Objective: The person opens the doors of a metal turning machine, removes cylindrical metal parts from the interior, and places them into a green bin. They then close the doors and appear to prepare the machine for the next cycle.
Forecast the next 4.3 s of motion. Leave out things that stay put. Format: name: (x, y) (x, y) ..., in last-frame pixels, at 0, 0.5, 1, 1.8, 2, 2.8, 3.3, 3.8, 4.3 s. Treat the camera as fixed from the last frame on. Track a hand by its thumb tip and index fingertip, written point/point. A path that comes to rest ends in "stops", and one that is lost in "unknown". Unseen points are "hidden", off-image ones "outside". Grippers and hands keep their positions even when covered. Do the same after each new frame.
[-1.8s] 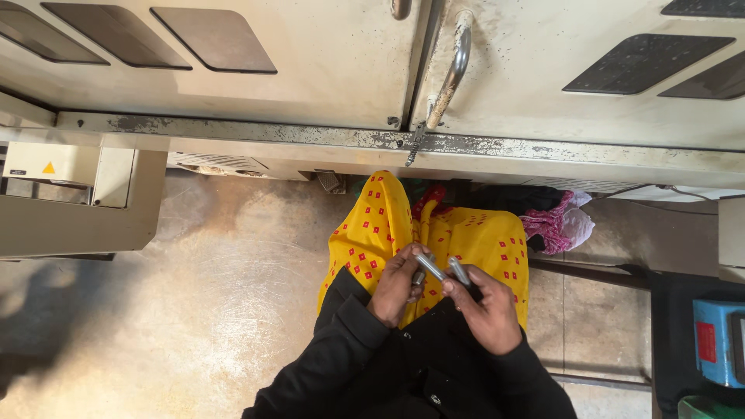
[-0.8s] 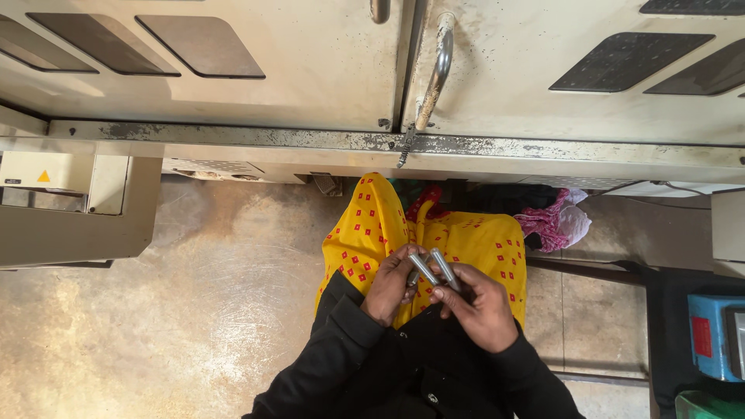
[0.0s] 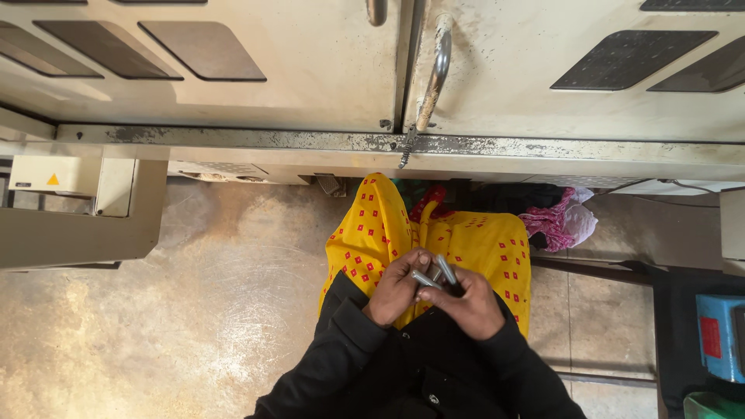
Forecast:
cylindrical steel pin: (427, 280) (443, 270) (446, 286) (452, 274) (443, 275) (423, 300) (434, 307) (430, 287) (448, 303)
cylindrical steel pin: (448, 274) (452, 270) (455, 283) (463, 275) (452, 280) (434, 302) (443, 309) (439, 287) (457, 306)
flat metal snap gauge: (428, 275) (418, 295) (417, 301) (437, 293) (464, 296) (559, 304) (598, 324) (641, 347) (687, 371)
left hand: (423, 257)/(435, 268) (428, 264)/(434, 261) (430, 268)/(433, 264) (428, 271)/(439, 263) (445, 284)/(444, 267) (425, 263)/(438, 277) (442, 294)/(454, 288) (434, 270)/(447, 262) (445, 304)/(455, 291)
right hand: (424, 294)/(432, 290) (438, 287)/(430, 277) (442, 287)/(431, 292) (440, 287)/(438, 277) (442, 297)/(444, 269) (553, 312)/(562, 296) (674, 366)/(669, 366) (625, 341)/(669, 335) (449, 308)/(444, 295)

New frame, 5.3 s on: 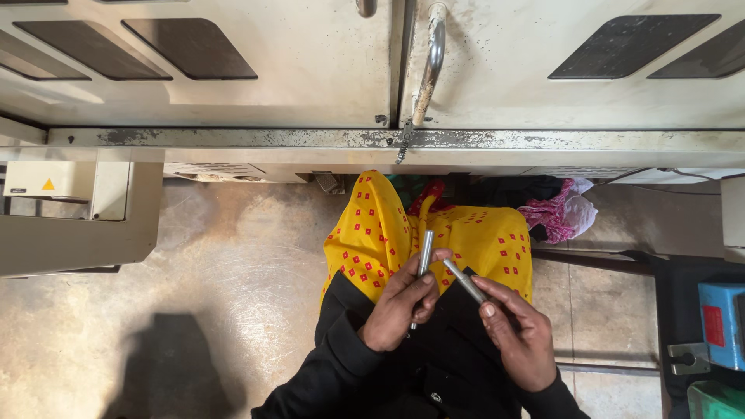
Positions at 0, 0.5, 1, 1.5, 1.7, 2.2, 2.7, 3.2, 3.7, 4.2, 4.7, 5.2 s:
cylindrical steel pin: (423, 270) (422, 276) (445, 284) (440, 283) (454, 293) (434, 280) (427, 274) (419, 258) (463, 245) (562, 259) (572, 256) (490, 249)
cylindrical steel pin: (468, 285) (454, 292) (454, 275) (503, 289) (501, 277) (488, 259) (447, 275) (452, 264) (487, 269) (583, 264) (585, 275) (498, 260)
left hand: (428, 273)/(449, 254) (412, 263)/(450, 275) (432, 286)/(463, 264) (446, 291)/(474, 275) (440, 287)/(472, 280) (441, 278)/(460, 284) (433, 262)/(447, 260) (410, 239)/(439, 236) (458, 233)/(486, 241) (575, 270)/(584, 265) (571, 258)/(587, 271) (493, 251)/(508, 261)
right hand: (483, 310)/(476, 283) (472, 316)/(465, 291) (470, 301)/(464, 278) (498, 299)/(486, 279) (483, 291)/(479, 276) (486, 280)/(477, 261) (458, 296)/(455, 270) (466, 291)/(467, 261) (496, 300)/(500, 268) (590, 300)/(590, 274) (580, 309)/(590, 289) (475, 284)/(490, 274)

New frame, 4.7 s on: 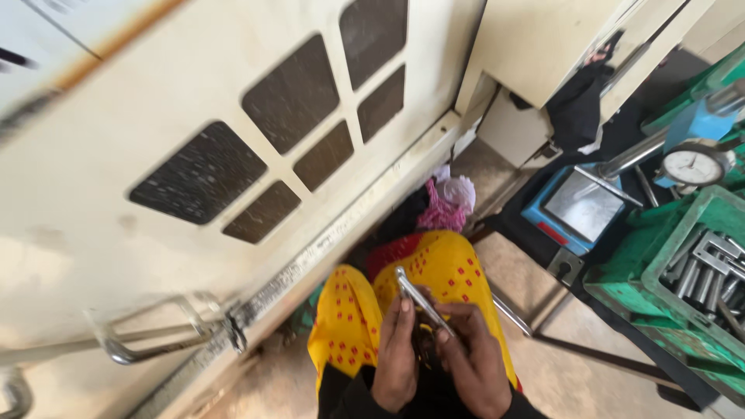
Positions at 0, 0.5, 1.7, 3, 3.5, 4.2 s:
cylindrical steel pin: (406, 300) (371, 333) (389, 344) (394, 349) (385, 361) (479, 304)
cylindrical steel pin: (426, 304) (382, 335) (418, 359) (398, 362) (440, 351) (487, 303)
left hand: (405, 305)/(426, 299) (371, 334)/(391, 327) (382, 356)/(404, 333) (386, 367)/(416, 348) (369, 358)/(403, 353) (391, 351)/(406, 330)
right hand: (442, 333)/(439, 309) (381, 371)/(387, 350) (433, 383)/(427, 351) (417, 387)/(412, 368) (440, 371)/(433, 364) (479, 309)/(470, 306)

